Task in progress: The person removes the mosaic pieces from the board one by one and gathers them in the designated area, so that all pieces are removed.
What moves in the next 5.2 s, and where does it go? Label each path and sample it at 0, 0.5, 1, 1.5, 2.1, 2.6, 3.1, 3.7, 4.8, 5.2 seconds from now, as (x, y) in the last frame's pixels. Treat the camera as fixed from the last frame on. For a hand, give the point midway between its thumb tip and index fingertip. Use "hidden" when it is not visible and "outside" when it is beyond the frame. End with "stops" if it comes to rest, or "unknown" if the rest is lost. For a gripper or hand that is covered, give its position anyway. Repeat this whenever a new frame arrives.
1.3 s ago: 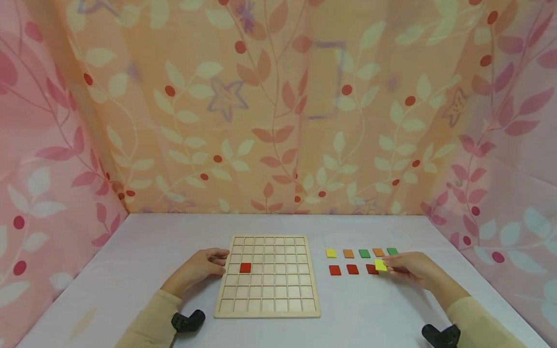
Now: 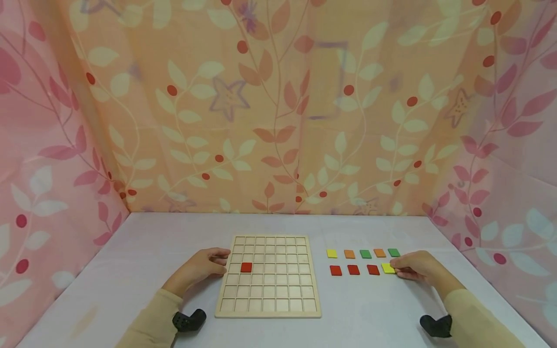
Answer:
right hand: (392, 265) (373, 252) (318, 258) (288, 263) (264, 267) (257, 267) (250, 268) (246, 269) (248, 265) (254, 263)

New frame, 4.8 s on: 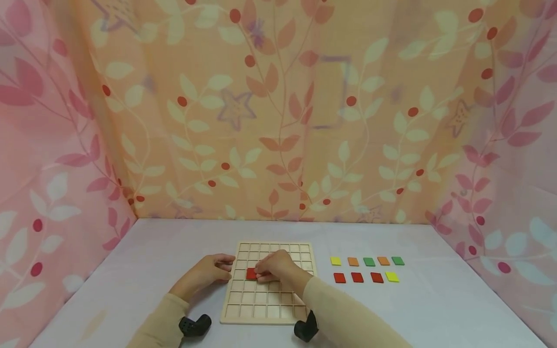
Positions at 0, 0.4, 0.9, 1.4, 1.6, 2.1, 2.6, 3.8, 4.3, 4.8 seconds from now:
red square mosaic tile: (252, 274) (258, 272) (279, 271) (299, 272) (304, 270) (319, 272) (329, 272) (379, 274) (397, 274) (406, 276)
right hand: (252, 271) (259, 269) (279, 268) (300, 267) (306, 266) (322, 268) (331, 268) (383, 270) (399, 270) (408, 272)

